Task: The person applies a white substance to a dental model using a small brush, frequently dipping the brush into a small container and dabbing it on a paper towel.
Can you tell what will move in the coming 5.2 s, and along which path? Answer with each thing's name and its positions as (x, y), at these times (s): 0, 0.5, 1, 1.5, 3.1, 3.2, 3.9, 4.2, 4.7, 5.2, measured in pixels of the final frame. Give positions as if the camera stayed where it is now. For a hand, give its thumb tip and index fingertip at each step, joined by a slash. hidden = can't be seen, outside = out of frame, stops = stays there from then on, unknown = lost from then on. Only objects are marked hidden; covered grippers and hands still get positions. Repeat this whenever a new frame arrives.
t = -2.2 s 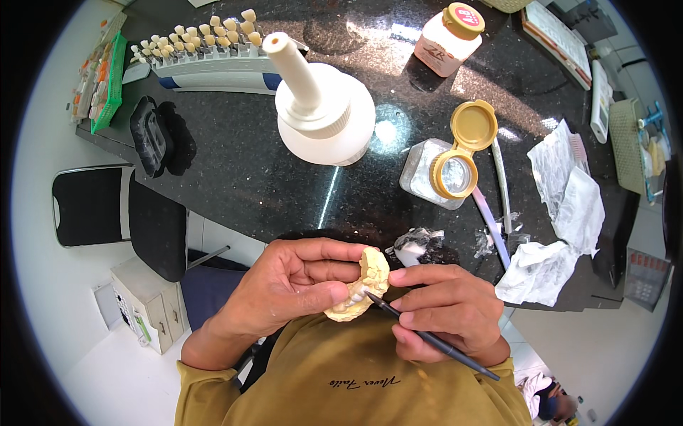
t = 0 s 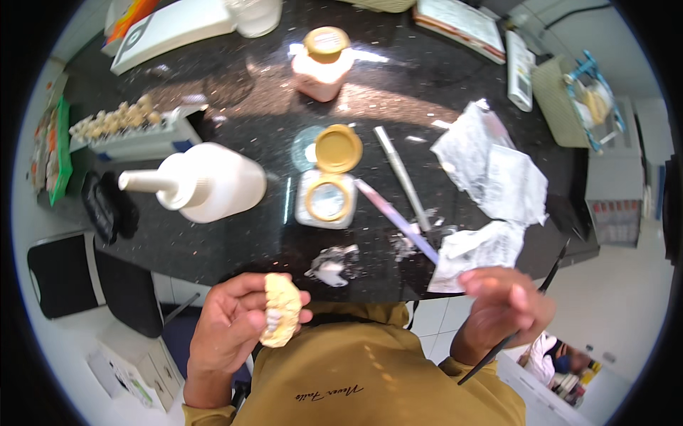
yellow dental model: (281, 310) (384, 308) (432, 304) (429, 309) (278, 309) (275, 307) (286, 310) (288, 310) (291, 310) (294, 306)
dark-handled small brush: (497, 347) (551, 207) (561, 241) (507, 323) (525, 342) (441, 329) (415, 321) (418, 321) (406, 330) (357, 352)
white paper tissue: (514, 185) (514, 185) (524, 198) (470, 256) (504, 203) stops
left hand: (266, 319)/(286, 281) (373, 320)/(382, 270) (423, 320)/(425, 258) (427, 324)/(417, 258) (261, 317)/(275, 270) (259, 317)/(275, 271) (269, 315)/(286, 273) (270, 315)/(286, 273) (273, 314)/(289, 276) (275, 311)/(287, 272)
right hand: (498, 324)/(510, 288) (536, 179)/(544, 153) (540, 208)/(549, 202) (482, 279)/(495, 270) (478, 307)/(479, 280) (419, 308)/(428, 291) (375, 296)/(385, 291) (379, 298)/(388, 292) (368, 317)/(379, 307) (320, 338)/(331, 331)

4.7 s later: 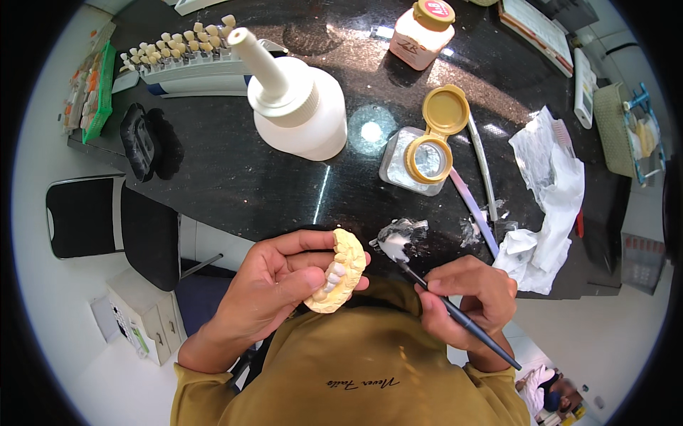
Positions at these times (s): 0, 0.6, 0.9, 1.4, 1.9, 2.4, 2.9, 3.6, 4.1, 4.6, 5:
dark-handled small brush: (458, 314) (410, 329) (409, 327) (413, 327) (411, 327) (410, 326) (412, 328) (470, 305) (470, 306) (466, 310) (416, 331)
right hand: (420, 294)/(436, 284) (369, 309)/(388, 302) (369, 306)/(387, 299) (371, 308)/(389, 298) (371, 305)/(387, 297) (370, 306)/(386, 298) (377, 309)/(390, 301) (430, 277)/(442, 271) (432, 278)/(445, 272) (421, 286)/(435, 278) (372, 311)/(390, 302)

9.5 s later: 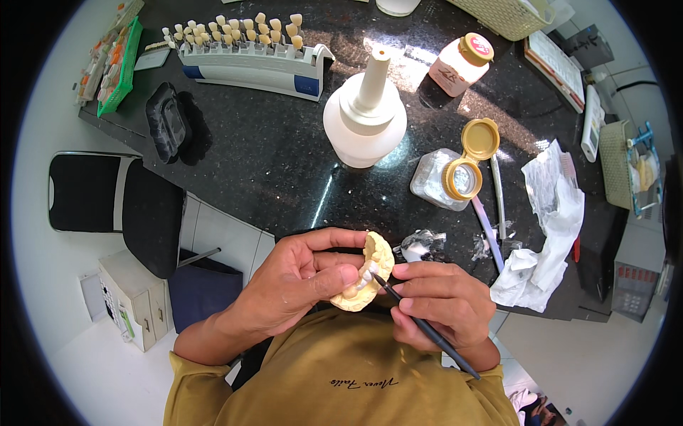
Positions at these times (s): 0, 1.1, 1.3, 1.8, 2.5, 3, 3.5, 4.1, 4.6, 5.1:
yellow dental model: hidden (368, 274) (368, 273) (368, 273) (366, 274) (365, 273) (365, 273) (363, 274) (349, 277) (333, 280)
dark-handled small brush: (427, 328) (425, 327) (426, 327) (426, 327) (428, 328) (425, 327) (425, 329) (456, 322) hidden outside
right hand: (388, 308)/(407, 298) (385, 306)/(406, 298) (387, 309)/(409, 300) (388, 305)/(407, 297) (387, 306)/(410, 298) (385, 306)/(408, 298) (386, 308)/(406, 300) (415, 319)/(448, 303) (588, 5)/(576, 5) outside

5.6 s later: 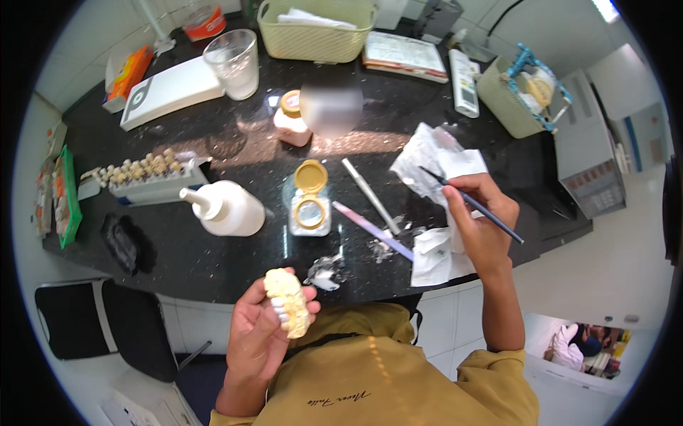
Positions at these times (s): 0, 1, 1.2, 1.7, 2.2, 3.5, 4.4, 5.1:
yellow dental model: (288, 302) (313, 304) (311, 307) (309, 326) (311, 325) (318, 322) stops
dark-handled small brush: (474, 203) (379, 324) (390, 315) (401, 304) (401, 308) (375, 334) (378, 333) (372, 332)
left hand: (270, 307)/(286, 271) (293, 308)/(301, 278) (290, 308)/(301, 283) (290, 325)/(307, 305) (290, 323)/(308, 305) (306, 327)/(311, 302) stops
right hand: (450, 189)/(456, 186) (341, 327)/(350, 311) (350, 316)/(362, 297) (360, 293)/(372, 287) (362, 294)/(375, 289) (338, 335)/(345, 323) (344, 336)/(350, 321) (338, 332)/(344, 320)

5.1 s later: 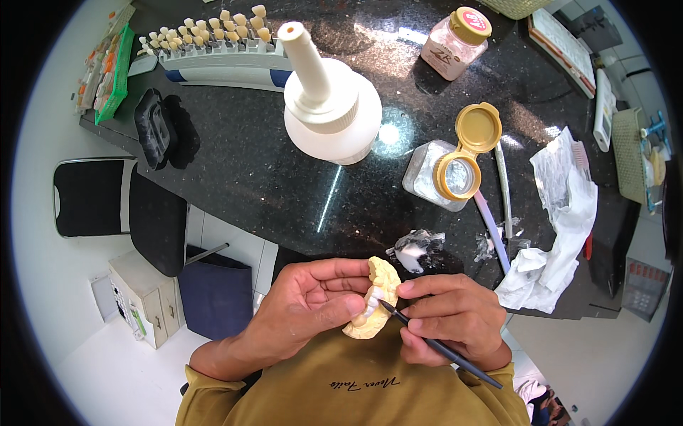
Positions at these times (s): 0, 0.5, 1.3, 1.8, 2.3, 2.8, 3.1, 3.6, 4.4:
dark-handled small brush: (440, 345) (440, 345) (476, 324) (478, 324) (475, 324) (474, 324) (469, 328) (442, 347) (439, 346)
right hand: (398, 326)/(416, 320) (398, 324)/(417, 319) (446, 296)/(464, 292) (443, 292)/(458, 289) (435, 283)/(449, 281) (435, 283)/(449, 281) (429, 308)/(447, 300) (400, 328)/(417, 321) (397, 326)/(412, 320)

